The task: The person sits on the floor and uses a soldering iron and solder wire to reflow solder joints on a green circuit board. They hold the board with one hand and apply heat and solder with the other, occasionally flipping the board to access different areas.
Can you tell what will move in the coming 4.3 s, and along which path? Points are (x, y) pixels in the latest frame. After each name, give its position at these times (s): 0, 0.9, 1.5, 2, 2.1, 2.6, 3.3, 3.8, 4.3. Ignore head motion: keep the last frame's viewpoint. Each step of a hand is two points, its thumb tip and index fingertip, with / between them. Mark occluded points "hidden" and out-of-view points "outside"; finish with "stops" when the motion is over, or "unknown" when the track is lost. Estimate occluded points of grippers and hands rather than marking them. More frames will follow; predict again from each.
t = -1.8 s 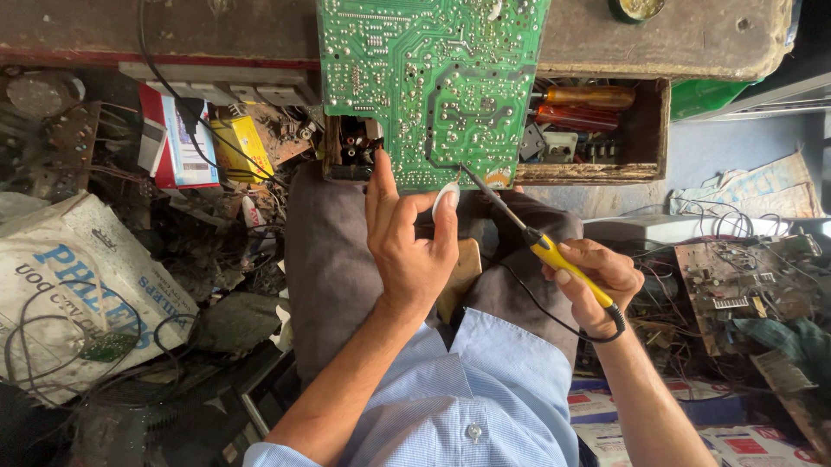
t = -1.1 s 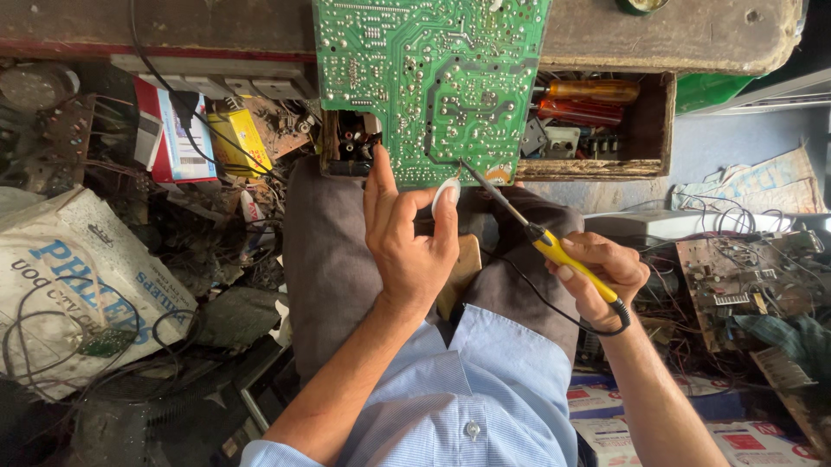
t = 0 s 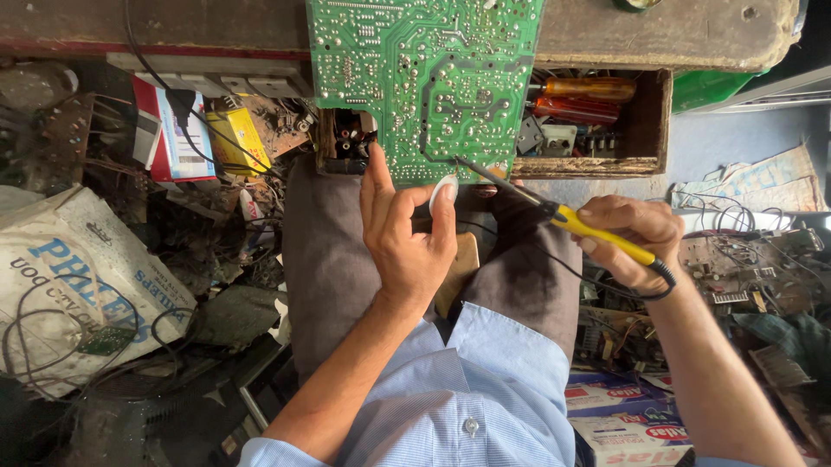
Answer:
yellow-handled soldering iron: (569, 221) (526, 240) (574, 296) (692, 223) (688, 209) (638, 133) (630, 226) (545, 269) (522, 264)
small white spool of solder wire: (443, 193) (428, 187) (464, 128) (504, 64) (574, 17) outside (507, 81) (418, 195) (425, 183)
left hand: (451, 189)/(429, 193) (435, 181)/(416, 185) (76, 316)/(62, 317) (506, 68)/(489, 67) (588, 12)/(560, 13) outside (512, 91)/(497, 78) (421, 189)/(403, 193) (429, 179)/(413, 182)
right hand: (585, 233)/(583, 219) (540, 263)/(545, 245) (590, 322)/(594, 295) (693, 249)/(711, 238) (688, 231)/(709, 218) (636, 157)/(654, 138) (632, 246)/(650, 231) (552, 284)/(562, 271) (527, 281)/(537, 269)

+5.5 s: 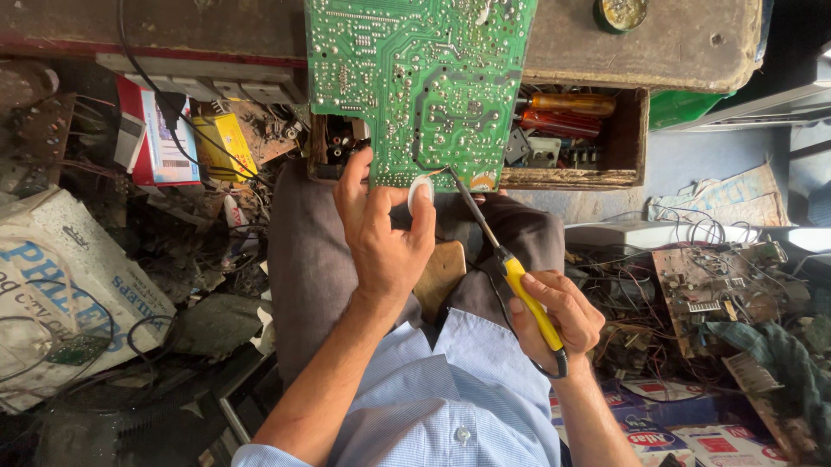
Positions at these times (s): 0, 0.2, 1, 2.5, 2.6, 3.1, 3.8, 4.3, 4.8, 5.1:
yellow-handled soldering iron: (513, 270) (512, 268) (523, 259) (545, 245) (546, 245) (547, 245) (587, 186) (535, 260) (510, 273) (508, 274)
small white spool of solder wire: (421, 195) (422, 195) (439, 209) (448, 205) (447, 206) (447, 206) (446, 204) (435, 205) (424, 208) (423, 208)
left hand: (427, 191)/(408, 197) (427, 191)/(409, 198) (445, 204)/(422, 212) (453, 200)/(429, 212) (453, 201)/(429, 213) (452, 203)/(430, 213) (451, 199)/(428, 211) (441, 202)/(417, 210) (429, 203)/(406, 211) (427, 205)/(405, 214)
right hand: (518, 290)/(528, 277) (515, 288)/(526, 276) (536, 279)/(536, 261) (563, 260)/(563, 241) (561, 260)/(561, 239) (561, 258)/(560, 237) (611, 192)/(606, 177) (548, 274)/(552, 262) (517, 291)/(529, 276) (513, 294)/(525, 278)

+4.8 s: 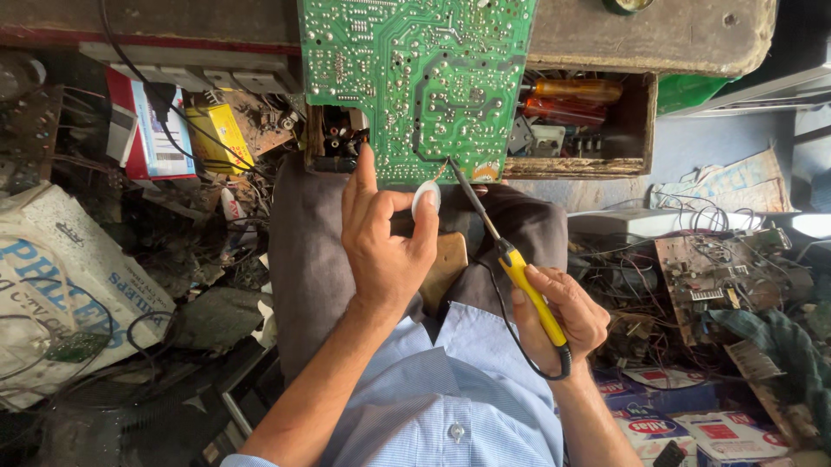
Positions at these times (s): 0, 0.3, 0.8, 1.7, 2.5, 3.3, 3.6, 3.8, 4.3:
yellow-handled soldering iron: (514, 265) (512, 266) (498, 270) (485, 277) (530, 298) (555, 269) (524, 271) (517, 266) (512, 261)
right hand: (522, 283)/(533, 268) (518, 286)/(529, 270) (502, 288)/(514, 279) (487, 293)/(504, 285) (539, 314)/(553, 306) (547, 296)/(566, 268) (526, 296)/(539, 266) (521, 292)/(533, 261) (516, 288)/(525, 257)

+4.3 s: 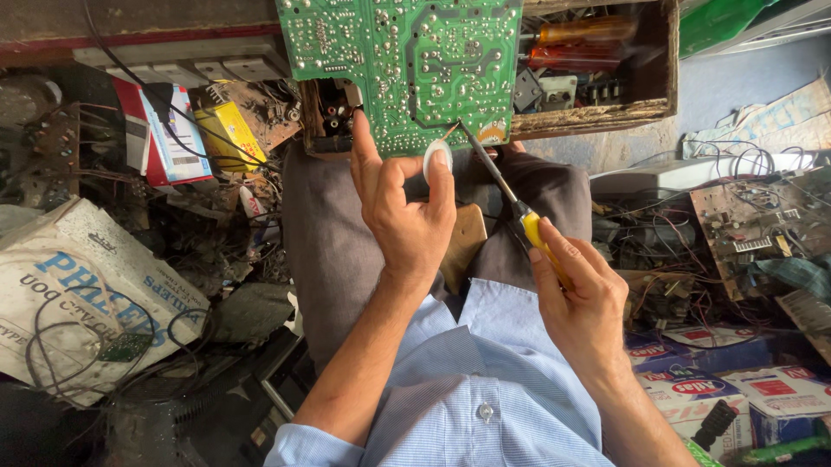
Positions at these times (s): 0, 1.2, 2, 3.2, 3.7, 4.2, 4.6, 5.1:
yellow-handled soldering iron: (530, 226) (524, 225) (571, 185) (523, 233) (521, 249) (530, 250) (533, 246) (539, 239)
small white spool of solder wire: (438, 160) (443, 165) (453, 166) (445, 172) (450, 175) (453, 174) (454, 173) (442, 167)
left hand: (440, 157)/(424, 168) (449, 162)/(430, 172) (458, 161)/(438, 174) (452, 168)/(432, 177) (459, 170)/(436, 179) (462, 173)/(438, 180) (461, 170)/(438, 179) (445, 161)/(426, 169)
right hand: (536, 254)/(543, 220) (536, 250)/(538, 221) (586, 205)/(579, 177) (531, 254)/(536, 223) (530, 272)/(533, 242) (538, 272)/(540, 245) (540, 268)/(541, 243) (551, 267)/(552, 236)

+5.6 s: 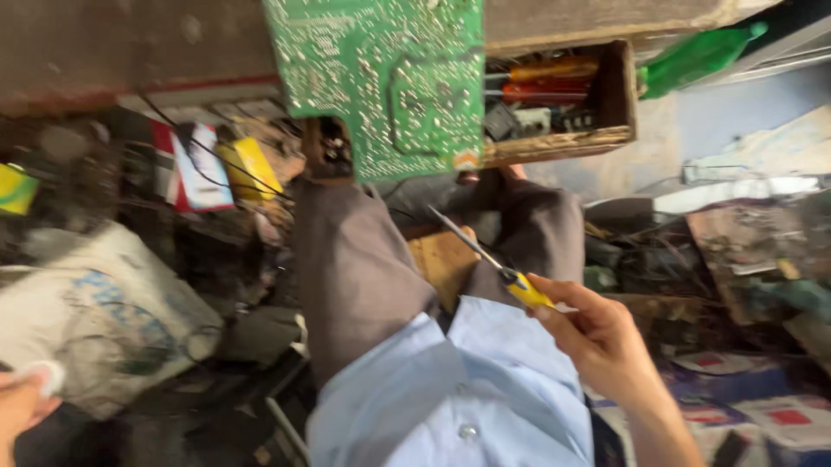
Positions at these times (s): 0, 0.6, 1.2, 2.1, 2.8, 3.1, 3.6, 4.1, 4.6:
yellow-handled soldering iron: (522, 288) (592, 262) (586, 232) (528, 109) outside outside outside (549, 117) (531, 128)
small white spool of solder wire: (292, 133) (122, 60) (57, 3) stops
large green circuit board: (379, 57) (379, 57) (379, 57) (362, 15) outside outside outside (380, 12) (376, 10)
right hand: (545, 317)/(537, 283) (603, 285)/(603, 254) (566, 262)/(581, 229) (471, 152)/(497, 141) (556, 10)/(573, 26) outside (563, 6)/(583, 22) (495, 146)/(518, 143) (483, 158)/(496, 156)

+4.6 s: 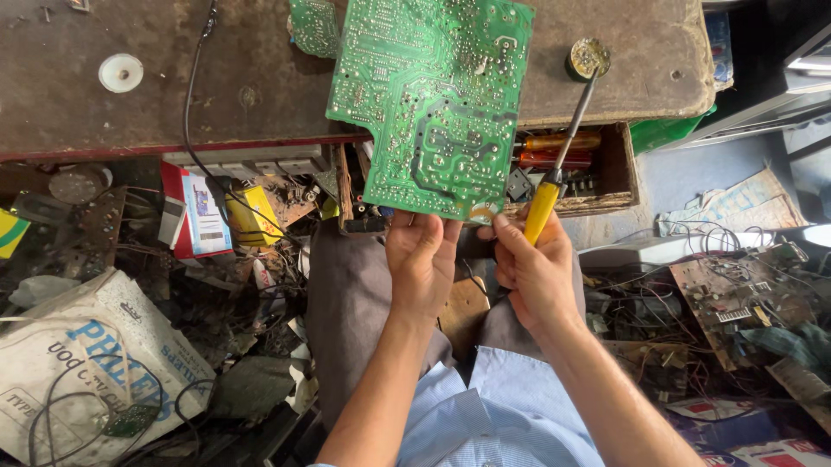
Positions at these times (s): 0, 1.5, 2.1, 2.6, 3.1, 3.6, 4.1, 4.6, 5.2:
yellow-handled soldering iron: (547, 195) (585, 253) (540, 276) (530, 276) (536, 271) (532, 277) (529, 283) (531, 281) (542, 275)
large green circuit board: (434, 101) (437, 105) (441, 116) (437, 112) (432, 111) (433, 111) (436, 110) stops
left hand: (438, 219)/(426, 185) (455, 219)/(428, 187) (458, 221)/(440, 193) (461, 223)/(434, 190) (456, 223)/(431, 188) (458, 223)/(436, 188) (461, 224)/(443, 187) (462, 222)/(443, 185) (461, 217)/(454, 186)
right hand: (503, 219)/(514, 218) (579, 278)/(596, 243) (549, 294)/(553, 266) (539, 293)/(538, 268) (547, 291)/(549, 263) (548, 294)/(540, 269) (541, 304)/(538, 278) (540, 301)/(538, 277) (553, 296)/(551, 272)

